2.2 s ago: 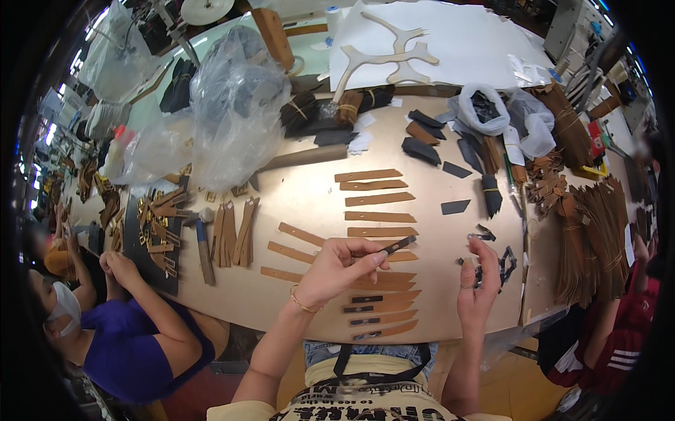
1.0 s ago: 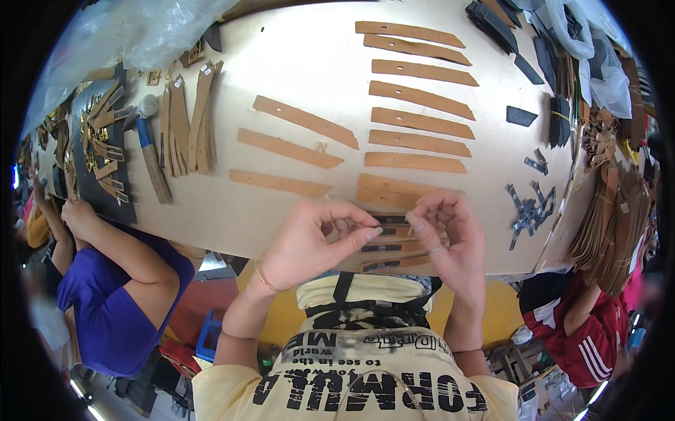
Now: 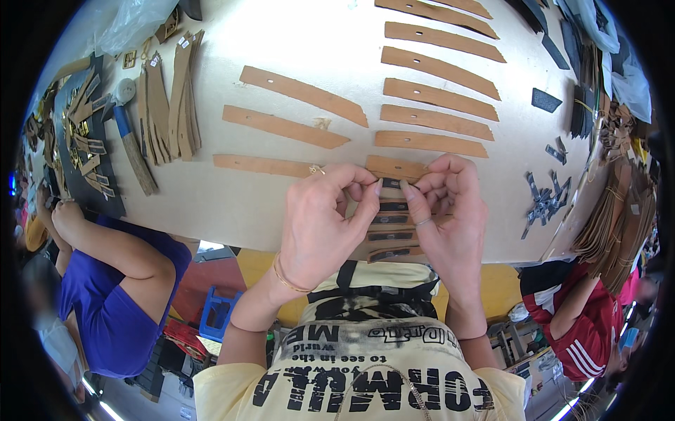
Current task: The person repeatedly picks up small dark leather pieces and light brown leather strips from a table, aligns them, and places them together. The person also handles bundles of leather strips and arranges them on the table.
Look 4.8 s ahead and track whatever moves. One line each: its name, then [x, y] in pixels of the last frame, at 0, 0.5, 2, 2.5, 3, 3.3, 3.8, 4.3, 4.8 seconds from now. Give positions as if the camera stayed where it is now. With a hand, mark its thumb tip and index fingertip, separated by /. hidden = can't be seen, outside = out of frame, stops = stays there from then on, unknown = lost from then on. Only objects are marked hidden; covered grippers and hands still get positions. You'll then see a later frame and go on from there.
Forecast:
small black reinforcement strip: [532, 184] [532, 184] [532, 184] [532, 184] [532, 184] [532, 184] [532, 184] [534, 176] [521, 205]
bundle of light brown leather strips: [184, 97] [184, 97] [184, 97] [189, 90] [194, 87] [192, 81] [186, 91] stops
left hand: [374, 189]/[369, 186] [373, 190]/[367, 183] [237, 141]/[217, 127] [179, 126]/[180, 118] [208, 122]/[184, 116] [198, 106]/[173, 98] [241, 109]/[212, 78] [438, 219]/[455, 202] [470, 235]/[482, 216]
right hand: [409, 189]/[428, 169] [406, 188]/[427, 169] [499, 188]/[503, 178] [509, 193]/[514, 183] [513, 197]/[519, 187] [516, 199]/[523, 190] [546, 200]/[555, 193] [520, 188]/[534, 169] [523, 187]/[539, 168]

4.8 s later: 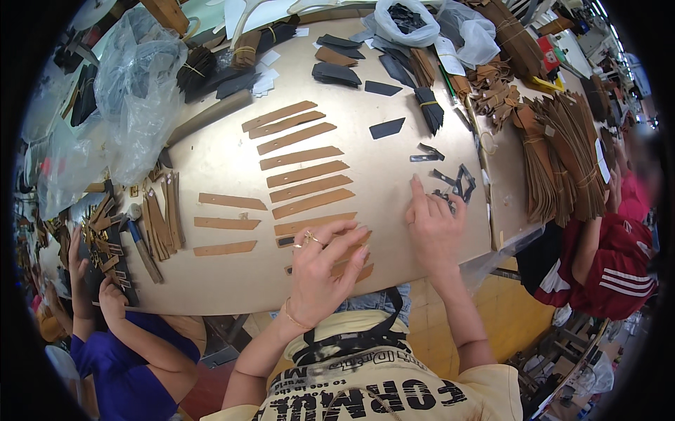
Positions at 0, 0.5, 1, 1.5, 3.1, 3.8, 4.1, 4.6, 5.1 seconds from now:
small black reinforcement strip: [395, 210] [365, 244] [317, 285] [290, 232] [299, 227] stops
small black reinforcement strip: [424, 158] [424, 158] [424, 158] [424, 158] [424, 158] [424, 158] [424, 158] [417, 153] [381, 214]
left hand: [363, 251]/[363, 233] [352, 252]/[361, 235] [314, 289]/[321, 278] [289, 237]/[288, 229] [281, 258]/[292, 227] [274, 254]/[274, 229] [274, 253]/[275, 231] [311, 250]/[317, 234] [367, 217]/[370, 204]
right hand: [422, 201]/[419, 177] [381, 253]/[398, 193] [335, 281]/[324, 270] [316, 235]/[312, 225] [346, 243]/[326, 226] [358, 231]/[338, 215] [417, 199]/[420, 179] [425, 165]/[424, 157] [391, 215]/[390, 211]

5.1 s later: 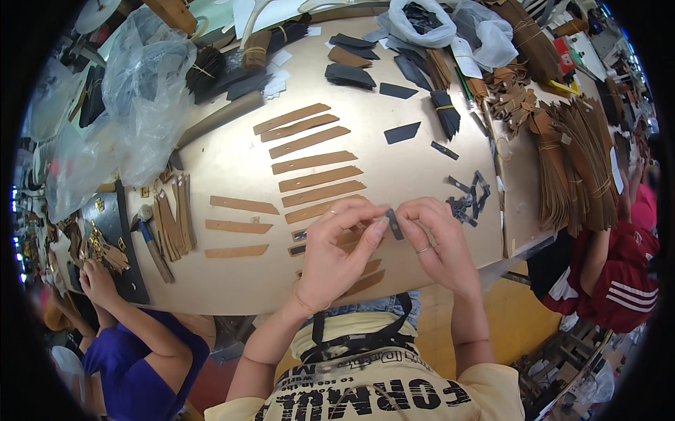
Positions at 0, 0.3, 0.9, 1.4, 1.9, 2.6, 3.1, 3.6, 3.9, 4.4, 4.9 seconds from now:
small black reinforcement strip: [393, 223] [387, 235] [385, 222] [390, 219] [384, 225] [336, 223] [350, 268] [307, 241] [305, 211] [303, 208] [304, 217]
left hand: [379, 226]/[383, 212] [374, 230]/[380, 223] [371, 232]/[377, 216] [381, 238]/[389, 221] [358, 228]/[364, 221] [305, 227]/[314, 219] [330, 277]/[334, 270] [310, 248]/[313, 241] [302, 218]/[299, 212] [301, 219]/[300, 213] [303, 229]/[301, 223]
right hand: [404, 223]/[403, 219] [393, 236]/[392, 229] [396, 240]/[394, 231] [395, 236]/[394, 231] [404, 241]/[406, 240] [501, 263]/[503, 264] [375, 256]/[353, 250] [325, 245]/[319, 228] [327, 213]/[325, 195] [329, 218]/[331, 191] [329, 222]/[337, 197]

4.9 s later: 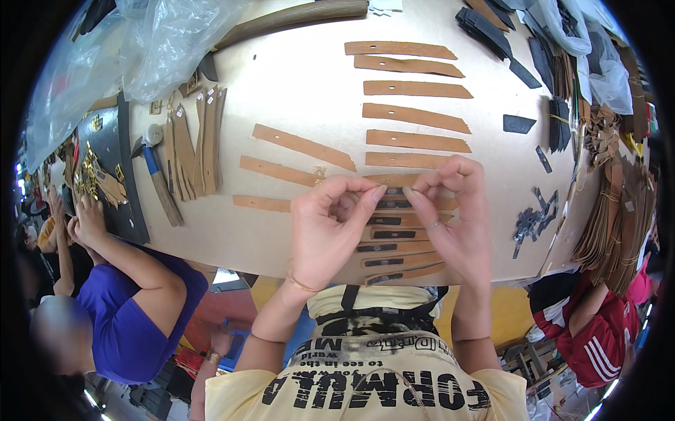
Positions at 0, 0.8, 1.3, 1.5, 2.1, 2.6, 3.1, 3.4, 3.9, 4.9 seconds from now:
small black reinforcement strip: [394, 189] [390, 182] [386, 190] [382, 180] [378, 178] [388, 184] stops
left hand: [377, 194]/[374, 185] [377, 184]/[372, 178] [365, 186]/[362, 179] [349, 183]/[348, 180] [345, 181]/[344, 177] [351, 179]/[348, 177] [347, 177]/[344, 172] [434, 285]/[444, 238] [448, 317]/[461, 266] [366, 228]/[366, 221]
right hand: [412, 195]/[437, 173] [407, 187]/[419, 174] [396, 206]/[387, 181] [396, 207]/[388, 179] [404, 210]/[403, 176] [531, 193]/[534, 153] [522, 198]/[517, 154] [533, 264]/[534, 230] [561, 308]/[547, 288] [493, 213]/[502, 200]

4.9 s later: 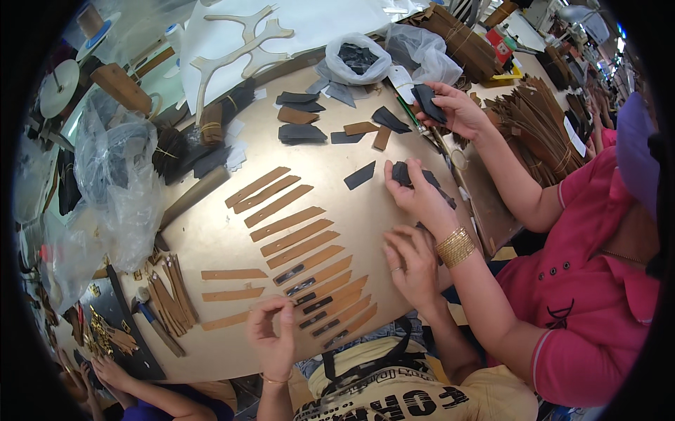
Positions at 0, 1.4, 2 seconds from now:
small brown leather piece: [361, 127] [367, 108] [392, 133]
left hand: [290, 308]/[288, 304] [362, 111]/[362, 107] [379, 137]/[382, 131]
right hand: [389, 247]/[388, 234] [352, 179]/[352, 160] [329, 223]/[330, 202]

